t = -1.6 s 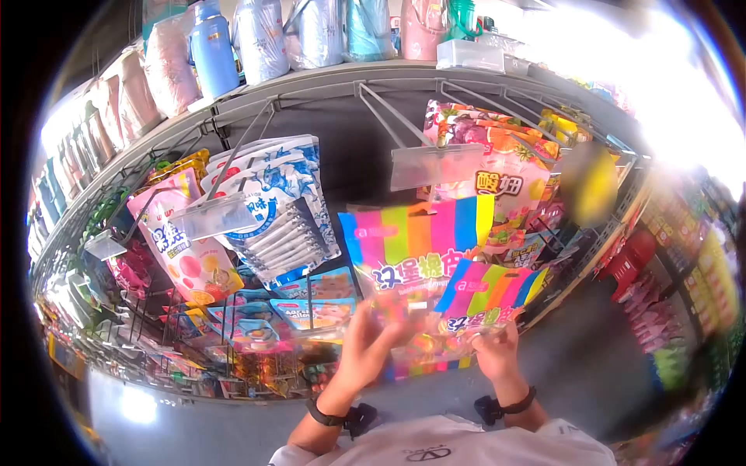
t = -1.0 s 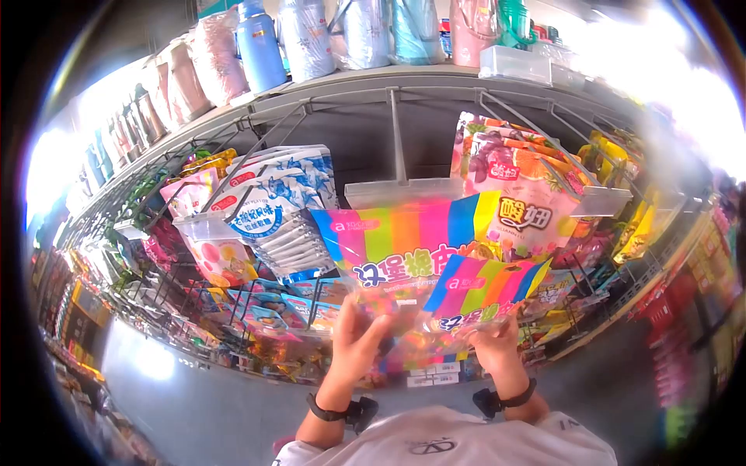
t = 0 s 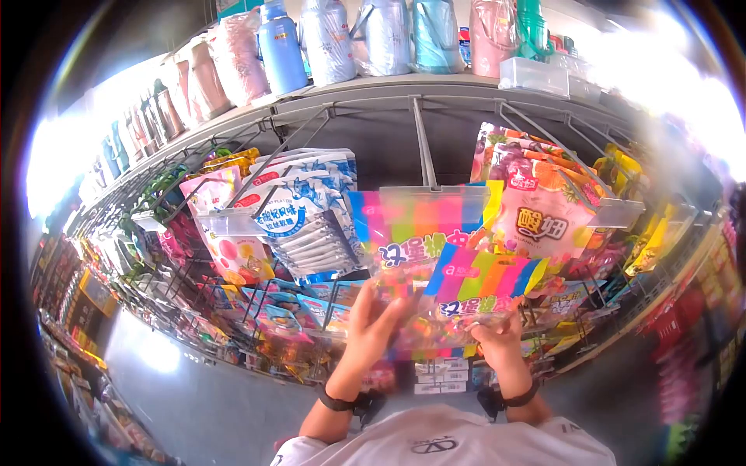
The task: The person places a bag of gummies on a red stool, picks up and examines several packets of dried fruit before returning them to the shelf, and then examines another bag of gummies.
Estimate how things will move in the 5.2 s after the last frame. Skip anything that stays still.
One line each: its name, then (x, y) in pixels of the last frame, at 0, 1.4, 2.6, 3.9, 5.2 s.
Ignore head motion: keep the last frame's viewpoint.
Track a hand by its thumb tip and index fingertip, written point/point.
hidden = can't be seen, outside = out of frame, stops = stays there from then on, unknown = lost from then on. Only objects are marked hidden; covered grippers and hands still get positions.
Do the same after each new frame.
rainbow-striped gummy bag: (414, 254) (427, 191) stops
rainbow-striped gummy bag: (476, 305) (484, 331) (426, 309) (494, 331) (433, 270)
left hand: (404, 301)/(397, 274) (408, 259)/(387, 233) (404, 358)/(398, 338) (435, 393)/(451, 321) (408, 336)/(400, 304)
right hand: (472, 330)/(488, 291) (483, 351)/(500, 324) (473, 343)/(482, 316) (497, 370)/(492, 323) (468, 317)/(474, 297)

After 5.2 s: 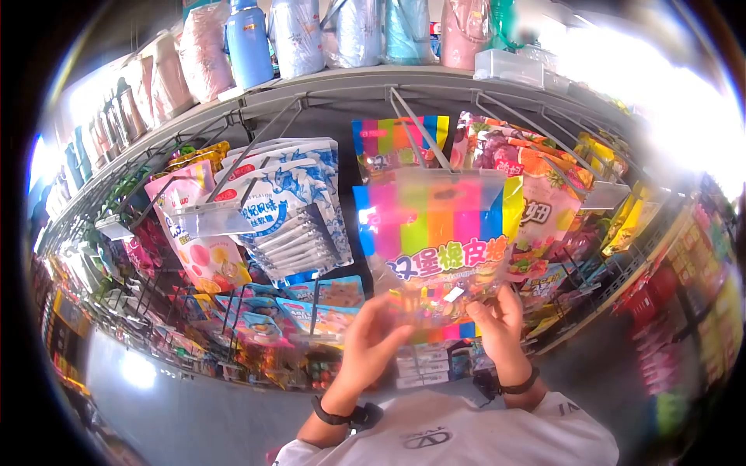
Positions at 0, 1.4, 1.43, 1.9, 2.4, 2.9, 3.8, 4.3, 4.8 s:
rainbow-striped gummy bag: (441, 259) (408, 190) (407, 191) (409, 217) stops
left hand: (408, 330)/(395, 298) (384, 254)/(382, 244) (383, 258)/(379, 246) (321, 402)/(292, 378) outside outside outside outside outside
right hand: (470, 305)/(473, 284) (489, 302)/(495, 286) (492, 306)/(498, 291) (543, 384)/(555, 367) outside/(546, 460) outside outside outside outside

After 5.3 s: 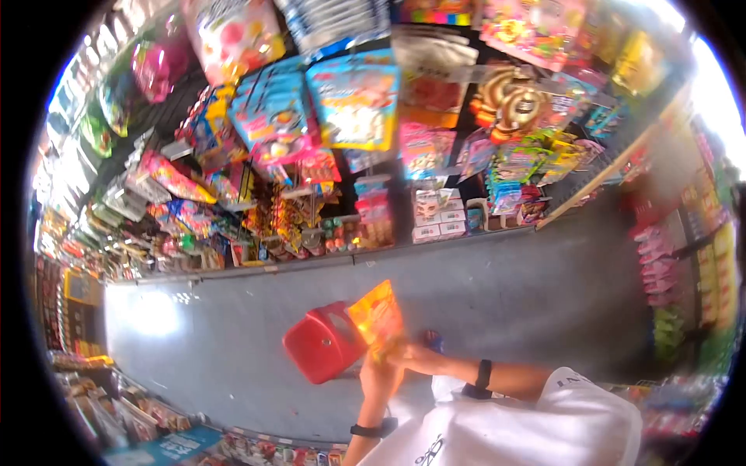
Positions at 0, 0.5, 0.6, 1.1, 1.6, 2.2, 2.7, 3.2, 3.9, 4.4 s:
orange Gummies bag: (380, 324) (485, 336) (482, 345) (453, 411) (476, 409) (510, 419) (523, 401) (524, 418) (507, 407) (497, 408)
left hand: (395, 357)/(389, 344) (448, 357)/(439, 339) (444, 368)/(438, 352) (432, 426)/(433, 411) (444, 414)/(441, 398) (476, 426)/(474, 409) (486, 420)/(485, 401) (495, 448)/(493, 415) (477, 426)/(476, 409) (484, 445)/(481, 423)
right hand: (391, 358)/(387, 346) (503, 354)/(488, 333) (509, 369)/(493, 345) (477, 428)/(474, 410) (511, 428)/(505, 405) (541, 430)/(529, 407) (546, 411)/(541, 395) (540, 422)/(532, 399) (527, 422)/(522, 400) (517, 428)/(509, 413)

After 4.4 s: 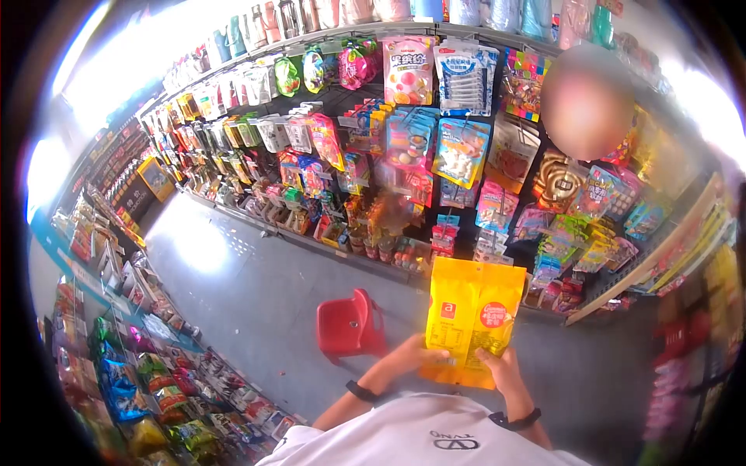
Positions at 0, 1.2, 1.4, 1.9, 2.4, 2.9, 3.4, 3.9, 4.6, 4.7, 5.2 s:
orange Gummies bag: (470, 323) (539, 296) (542, 300) (532, 263) (521, 202) (521, 179) (547, 147) (533, 96) (531, 94) (529, 95) (521, 91)
left hand: (448, 355)/(453, 343) (528, 342)/(536, 315) (527, 317)/(526, 297) (520, 267)/(517, 267) (506, 199)/(507, 197) (506, 172)/(507, 174) (525, 139)/(527, 138) (512, 74)/(510, 71) (499, 70)/(494, 66) (491, 75)/(483, 68) (469, 149)/(465, 141)
right hand: (478, 350)/(476, 340) (535, 325)/(533, 313) (566, 311)/(553, 314) (562, 265)/(549, 270) (538, 195)/(536, 198) (537, 171)/(535, 174) (565, 140)/(562, 138) (552, 80)/(550, 82) (550, 74)/(547, 74) (547, 72)/(547, 73) (540, 71)/(541, 73)

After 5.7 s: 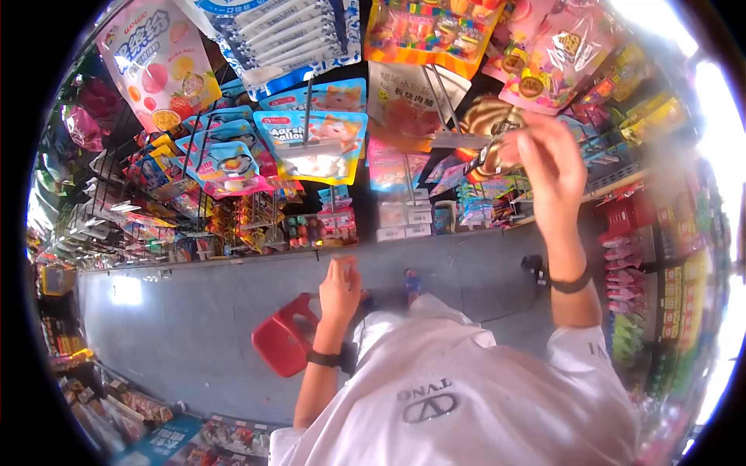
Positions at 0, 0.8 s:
left hand: (352, 272)/(351, 264) (353, 407)/(352, 405)
right hand: (523, 142)/(522, 119) (469, 333)/(470, 332)

